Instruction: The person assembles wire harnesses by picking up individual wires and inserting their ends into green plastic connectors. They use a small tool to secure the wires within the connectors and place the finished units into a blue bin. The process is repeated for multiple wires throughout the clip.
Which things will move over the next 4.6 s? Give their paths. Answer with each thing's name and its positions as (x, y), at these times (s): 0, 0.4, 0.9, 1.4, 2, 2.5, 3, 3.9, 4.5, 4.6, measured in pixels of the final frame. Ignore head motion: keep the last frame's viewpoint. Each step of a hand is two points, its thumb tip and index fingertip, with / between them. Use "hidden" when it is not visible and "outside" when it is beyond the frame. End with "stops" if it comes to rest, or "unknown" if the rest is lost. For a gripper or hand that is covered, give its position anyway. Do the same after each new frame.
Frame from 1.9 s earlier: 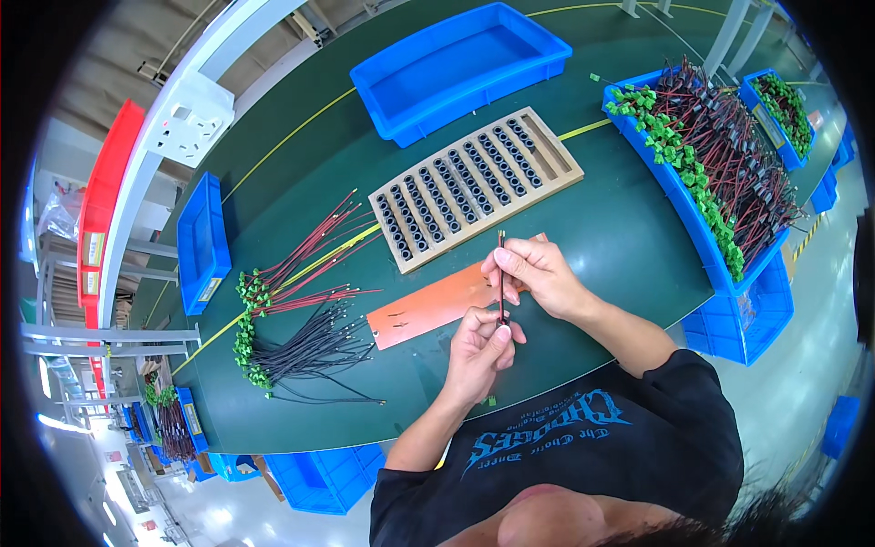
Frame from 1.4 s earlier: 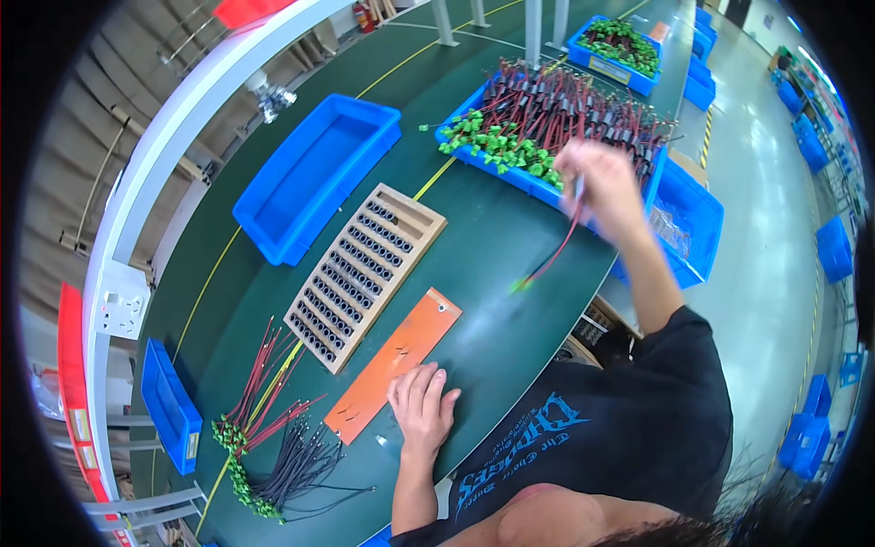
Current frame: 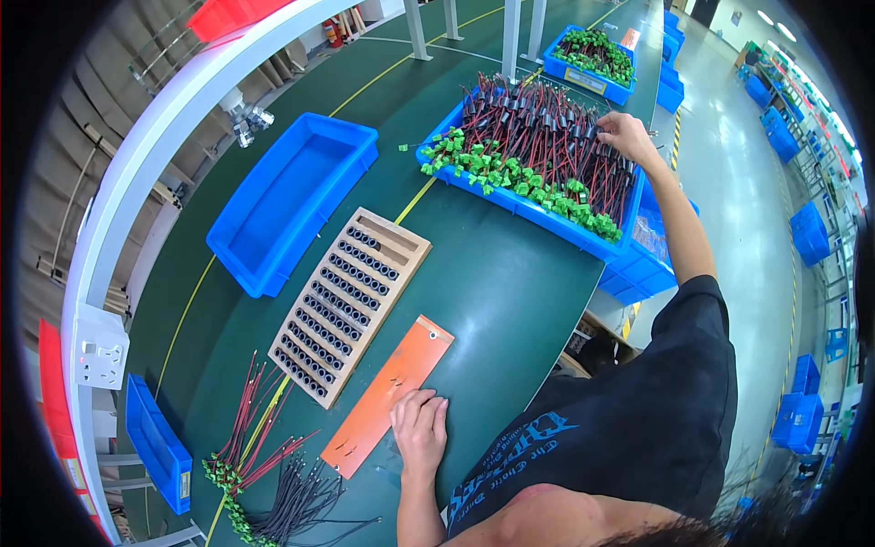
left hand: (443, 403)/(439, 402) (444, 406)/(440, 403) (448, 405)/(443, 402) (450, 404)/(444, 400) (450, 404)/(446, 401) (451, 404)/(445, 399) (445, 405)/(437, 400) (259, 436)/(259, 430) (242, 458)/(241, 455) (234, 458)/(234, 455)
right hand: (600, 135)/(600, 122) (600, 150)/(599, 134) (544, 124)/(543, 111) (476, 112)/(474, 97) (473, 115)/(474, 99) (407, 140)/(405, 136) (393, 229)/(381, 221) (389, 234)/(383, 225) stops

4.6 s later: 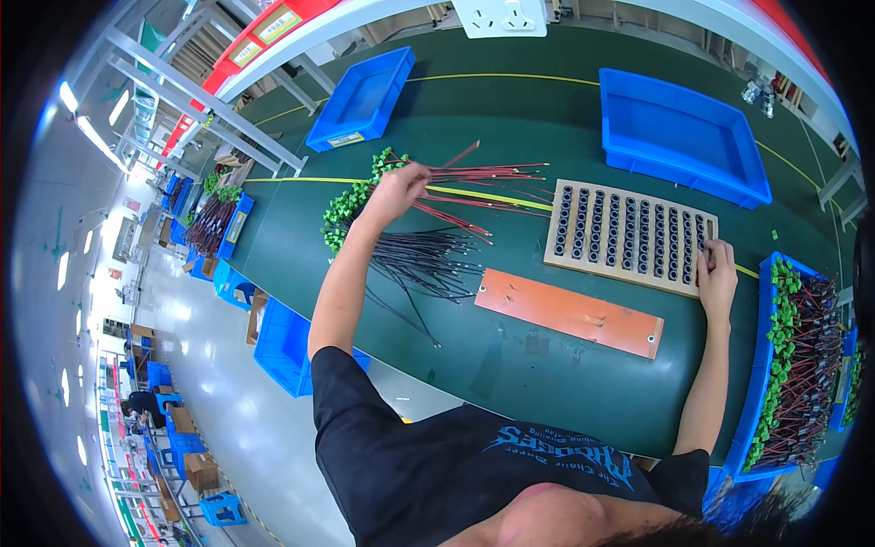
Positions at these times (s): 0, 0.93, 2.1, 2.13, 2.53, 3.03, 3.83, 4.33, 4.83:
red wire with green connector: (429, 174) (385, 242) (529, 293) (535, 305) (540, 320) (566, 321) (540, 325) stops
black wire with green connector: hidden (393, 247) (524, 293) (530, 305) (537, 321) (563, 321) (539, 320) stops
black cylindrical ferrite core: (706, 252) (716, 253) hidden hidden hidden (613, 315) (632, 310) (620, 313) (622, 312)
left hand: (424, 179)/(428, 177) (386, 246)/(387, 243) (511, 294)/(510, 295) (516, 298)/(511, 299) (546, 320)/(544, 323) (572, 324)/(569, 332) (579, 331)/(578, 339) (580, 329)/(579, 332) (575, 328)/(575, 326)
right hand: (704, 254)/(709, 244) (710, 249)/(716, 236) (563, 329)/(551, 302) (566, 329)/(553, 305) (568, 328)/(554, 321) (618, 312)/(606, 289) (636, 312)/(633, 295) (626, 316)/(622, 296) (625, 316)/(620, 296)

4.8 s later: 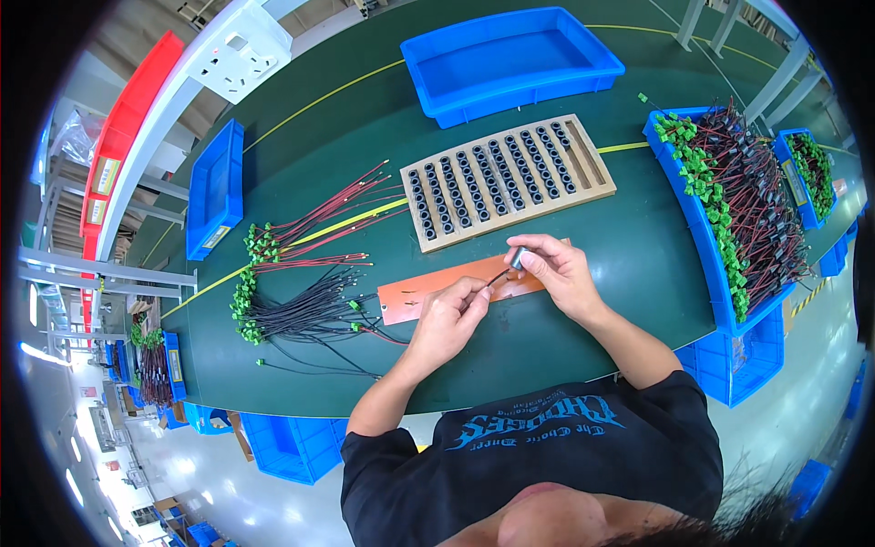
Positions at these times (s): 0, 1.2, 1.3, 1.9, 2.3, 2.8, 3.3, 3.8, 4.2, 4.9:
red wire with green connector: (448, 309) (475, 278) (491, 284) (482, 291) (480, 303) (504, 292) (482, 292) (492, 279) (497, 277) (488, 276)
black wire with green connector: (446, 305) (473, 281) (488, 287) (479, 293) (477, 304) (509, 293) (497, 290) (488, 281) stops
black cylindrical ferrite core: (518, 257) (555, 232) (515, 266) (470, 292) (459, 310) (470, 298) (469, 296) (454, 289) stops
left hand: (484, 295)/(485, 293) (442, 302)/(445, 297) (458, 306)/(462, 301) (440, 309)/(435, 303) (428, 328)/(427, 308) (408, 322)/(407, 305) (410, 316)/(408, 298) (397, 298)/(396, 289) (400, 299)/(401, 290) (408, 312)/(405, 300)
right hand: (523, 259)/(509, 243) (562, 232)/(546, 207) (524, 265)/(504, 243) (464, 301)/(451, 296) (450, 316)/(438, 313) (463, 306)/(447, 302) (465, 300)/(452, 289) (450, 293)/(440, 283) stops

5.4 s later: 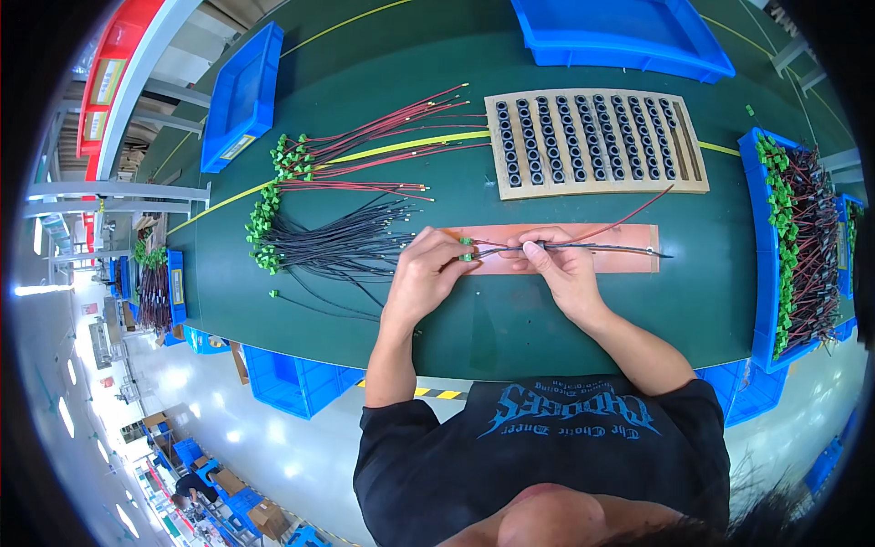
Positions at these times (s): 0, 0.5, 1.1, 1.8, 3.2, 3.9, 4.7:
red wire with green connector: (571, 242) (568, 235) (545, 227) (534, 213) (558, 220) (571, 242) (583, 263)
black wire with green connector: (569, 246) (569, 243) (547, 229) (535, 218) (559, 223) (572, 245) (583, 266)
black cylindrical ferrite core: (536, 246) (534, 244) (536, 240) (538, 235) (582, 222) (579, 225) (579, 236)
left hand: (472, 264)/(470, 248) (473, 259)/(473, 233) (525, 248)/(519, 226) (523, 215)/(538, 203) (545, 225)/(544, 219) (547, 240)/(559, 239) (563, 249)/(564, 255)
right hand: (529, 247)/(518, 240) (530, 249)/(519, 231) (535, 233)/(531, 223) (532, 237)/(529, 232) (582, 225)/(580, 216) (586, 223)/(597, 217) (583, 238)/(597, 229)

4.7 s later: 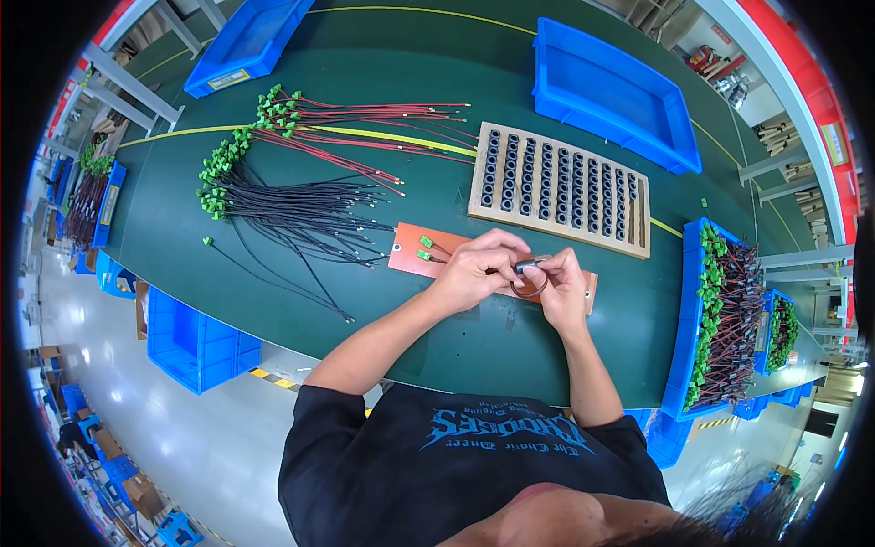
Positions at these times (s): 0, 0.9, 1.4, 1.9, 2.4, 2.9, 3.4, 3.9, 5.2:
red wire with green connector: (524, 291) (527, 264) (529, 273) (521, 280) (521, 280) (524, 278) (518, 274) (521, 275) (509, 272)
black wire with green connector: (522, 294) (521, 270) (528, 276) (520, 283) (519, 285) (521, 281) (516, 277) (518, 278) (506, 276)
black cylindrical ferrite core: (525, 267) (518, 267) (534, 275) (522, 280) (511, 285) (513, 279) stops
left hand: (508, 274)/(509, 279) (513, 277)/(506, 267) (531, 273)/(534, 275) (531, 276)/(534, 278) (525, 274)/(530, 269) (500, 280)/(510, 272) (509, 286)/(505, 277) (509, 284)/(508, 275) (508, 282)/(511, 256)
right hand: (527, 269)/(542, 265) (572, 257)/(566, 257) (551, 272)/(549, 268) (550, 272)/(544, 272) (543, 274)/(544, 281) (543, 275)/(546, 281) (546, 278)/(553, 286) (555, 276)/(561, 286) (564, 280)/(569, 292)

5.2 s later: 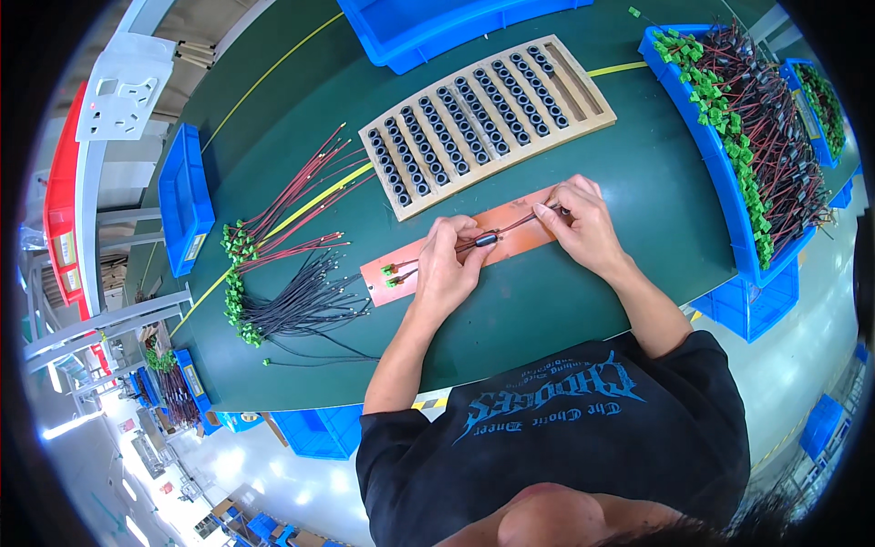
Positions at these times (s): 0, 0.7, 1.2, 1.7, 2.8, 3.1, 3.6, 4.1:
left hand: (488, 246)/(469, 223) (486, 249)/(476, 234) (484, 250)/(466, 231) (481, 253)/(463, 238) (488, 253)/(480, 232) (491, 251)/(478, 222) (496, 250)/(483, 235) (491, 250)/(481, 234)
right hand: (538, 209)/(554, 215) (527, 218)/(538, 221) (524, 219)/(537, 222) (537, 207)/(550, 213) (545, 203)/(560, 208) (547, 205)/(561, 209) (545, 203)/(557, 208) (545, 203)/(555, 203)

